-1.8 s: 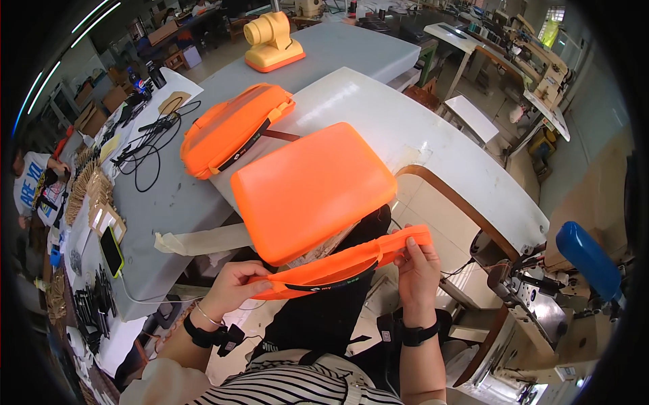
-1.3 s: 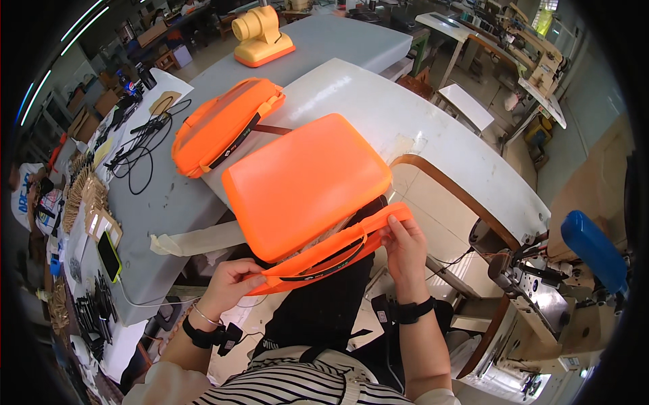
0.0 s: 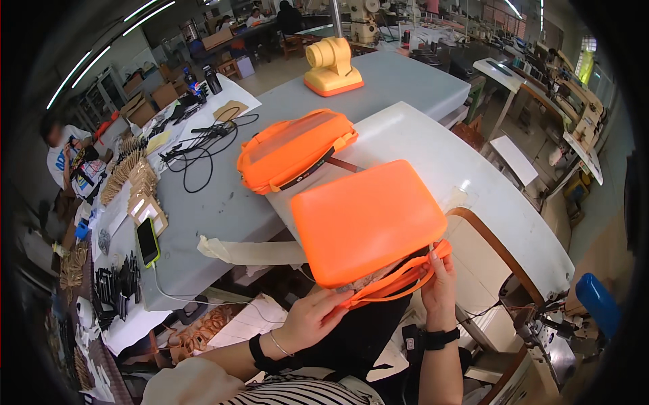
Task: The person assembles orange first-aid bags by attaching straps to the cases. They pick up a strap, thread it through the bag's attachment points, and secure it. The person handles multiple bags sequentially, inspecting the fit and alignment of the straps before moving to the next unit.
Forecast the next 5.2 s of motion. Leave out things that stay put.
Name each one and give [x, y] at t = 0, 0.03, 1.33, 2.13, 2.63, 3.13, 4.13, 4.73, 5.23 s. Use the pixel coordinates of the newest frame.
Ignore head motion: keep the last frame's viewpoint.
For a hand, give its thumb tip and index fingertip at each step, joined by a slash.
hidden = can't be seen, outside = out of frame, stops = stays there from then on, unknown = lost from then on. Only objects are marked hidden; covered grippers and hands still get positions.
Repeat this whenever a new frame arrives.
orange zipper strap with handle: [390, 280] [389, 280] [391, 291] [396, 286] [402, 284] [396, 285] [392, 295] stops
orange case shell with silver lining: [367, 221] [367, 221] [389, 238] [398, 228] [402, 235] [404, 239] [400, 238] [404, 237] [405, 239]
left hand: [341, 309]/[348, 292] [343, 309]/[350, 292] [314, 281]/[319, 271] [332, 274]/[332, 261] [332, 260]/[330, 252] [331, 261]/[322, 234] [331, 278]/[325, 231] [331, 273]/[325, 238] [332, 277]/[323, 242]
right hand: [433, 252]/[433, 243] [435, 251]/[434, 243] [463, 287]/[462, 276] [477, 277]/[474, 267] [480, 280]/[476, 264] [480, 286]/[476, 268] [469, 289]/[467, 279] stops

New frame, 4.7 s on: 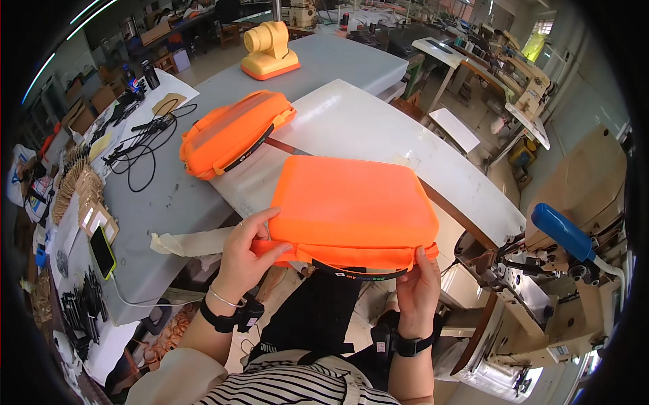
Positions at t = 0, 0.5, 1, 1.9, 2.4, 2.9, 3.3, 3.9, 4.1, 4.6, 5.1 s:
orange zipper strap with handle: [355, 260] [354, 259] [358, 266] [360, 255] [360, 253] [355, 251] [358, 251] [369, 266] [386, 291] [372, 337] [357, 354]
orange case shell with silver lining: [353, 202] [355, 204] [359, 206] [356, 206] [357, 202] [351, 198] [354, 195] [365, 216] [369, 247] [374, 369] [365, 381]
left hand: [286, 247]/[276, 212] [288, 250]/[275, 216] [294, 283]/[301, 257] [296, 256]/[291, 256] [298, 256]/[288, 257] [296, 243]/[287, 243] [296, 240]/[290, 243] [292, 290]/[283, 289] [316, 358]/[308, 340] [378, 331]/[402, 292] [366, 330]/[368, 316]
right hand: [424, 248]/[419, 239] [423, 247]/[420, 238] [423, 245]/[421, 237] [401, 260]/[411, 234] [393, 253]/[404, 235] [380, 261]/[396, 231] [378, 242]/[397, 232] [410, 241]/[404, 228] [418, 247]/[409, 236] [366, 321]/[360, 300] [347, 333]/[345, 324]

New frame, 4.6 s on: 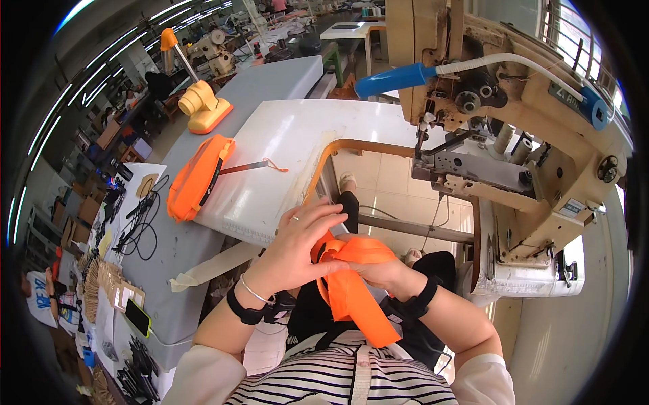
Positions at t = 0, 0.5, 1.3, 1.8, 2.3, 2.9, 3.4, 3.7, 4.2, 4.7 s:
orange zipper strap with handle: [345, 273] [347, 298] [357, 265] [352, 268] [354, 281] [364, 278] [361, 279] [355, 280] [353, 281] [368, 269]
orange case shell with silver lining: [363, 304] [369, 323] [392, 279] [389, 278] [389, 281] [387, 276] [376, 270] [373, 271] [359, 266] [367, 284]
left hand: [343, 264]/[342, 221] [340, 271]/[337, 258] [348, 237]/[341, 229] [340, 240]/[335, 233] [339, 250]/[337, 241] [330, 254]/[326, 244] [327, 264]/[327, 250] [321, 260]/[321, 253] [319, 242]/[324, 244] [337, 224]/[333, 229]
right hand: [334, 262]/[325, 248] [328, 281]/[327, 276] [381, 314]/[385, 298] [360, 318]/[360, 300] [367, 333]/[369, 322] [399, 306]/[408, 303] [405, 286]/[414, 282] [394, 290]/[404, 283] [385, 300]/[395, 288] [403, 280]/[410, 293]

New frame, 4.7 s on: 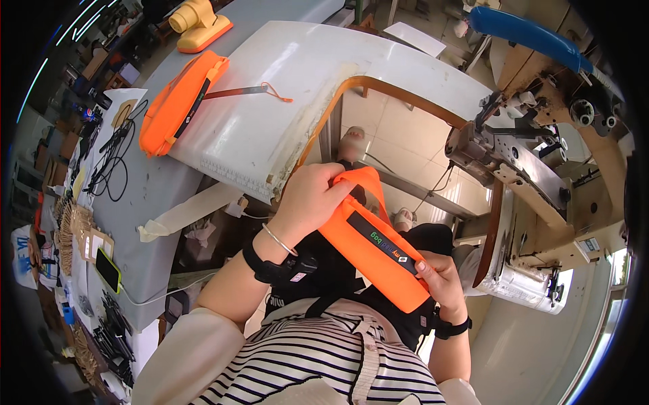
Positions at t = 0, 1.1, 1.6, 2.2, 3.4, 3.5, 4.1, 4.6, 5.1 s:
orange zipper strap with handle: [377, 243] [305, 228] [340, 253] [353, 258] [344, 306] [343, 307] [343, 306] [345, 303] [349, 300]
orange case shell with silver lining: [373, 261] [330, 222] [351, 232] [361, 236] [344, 255] [343, 255] [339, 254] [341, 252] [343, 249]
left hand: [348, 181]/[340, 185] [219, 171]/[230, 166] [270, 184]/[266, 153] [332, 250]/[330, 219] [323, 300]/[322, 291] [322, 301]/[321, 291] [321, 301]/[326, 288] [320, 295]/[328, 284] [321, 291]/[330, 281]
right hand: [414, 263]/[415, 276] [395, 292]/[387, 270] [395, 291]/[384, 269] [393, 288]/[382, 268] [370, 318]/[381, 306] [370, 319]/[381, 308] [370, 318]/[383, 307] [369, 316]/[387, 305] [371, 314]/[389, 303]

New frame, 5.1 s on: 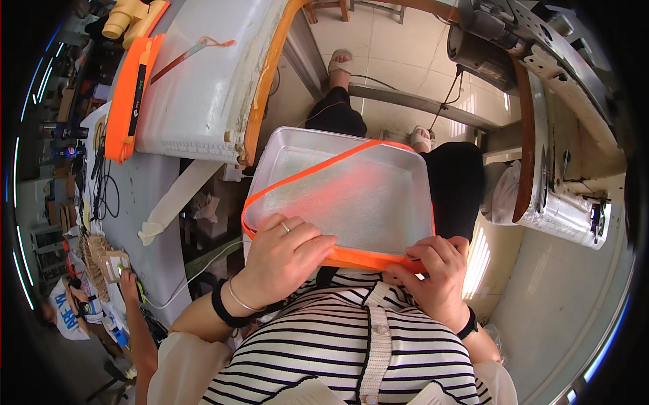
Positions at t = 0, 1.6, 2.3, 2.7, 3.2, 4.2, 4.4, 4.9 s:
orange zipper strap with handle: [360, 259] [356, 260] [321, 244] [311, 231] [319, 230] [326, 236] [324, 243] [343, 246]
orange case shell with silver lining: [341, 195] [337, 196] [335, 188] [336, 184] [340, 181] [345, 181] [346, 186] [354, 187]
left hand: [324, 253]/[331, 240] [333, 254]/[332, 244] [291, 249]/[272, 226] [286, 242]/[260, 219] [288, 232]/[275, 218] [281, 224]/[282, 212] [280, 233]/[280, 224] [270, 228]/[266, 213]
right hand: [392, 270]/[412, 255] [382, 268]/[394, 243] [374, 245]/[376, 237] [376, 242]/[380, 236] [379, 239]/[382, 234] [377, 246]/[381, 239] [375, 250]/[380, 243] [406, 261]/[427, 228]

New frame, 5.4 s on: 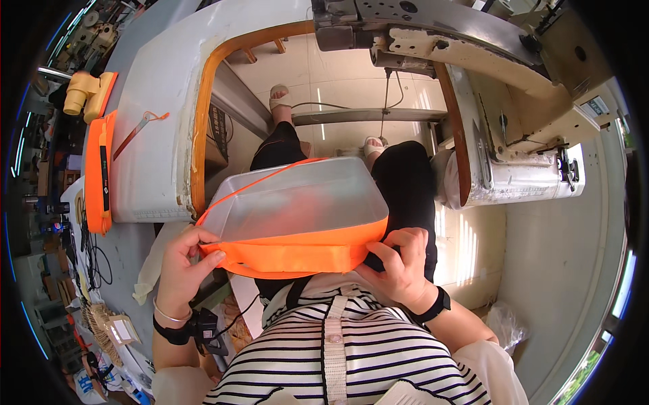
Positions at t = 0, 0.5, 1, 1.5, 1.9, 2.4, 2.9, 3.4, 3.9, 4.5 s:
orange case shell with silver lining: [297, 208] [296, 204] [297, 202] [295, 204] [285, 207] [282, 198] [283, 194] [288, 208] [284, 205] [281, 203]
left hand: [222, 257]/[216, 245] [222, 255]/[217, 244] [223, 259]/[217, 247] [224, 258]/[218, 246] [229, 259]/[223, 246] [242, 272]/[232, 261] [244, 277]/[236, 272] [251, 273]/[241, 266] [252, 271]/[240, 264] [239, 264]/[230, 258]
right hand: [358, 262]/[370, 245] [375, 260]/[379, 240] [372, 245]/[380, 214] [373, 241]/[376, 218] [373, 257]/[370, 241] [375, 254]/[387, 253] [378, 254]/[388, 256] [372, 249]/[381, 249] [373, 241]/[373, 236] [365, 239]/[357, 229]

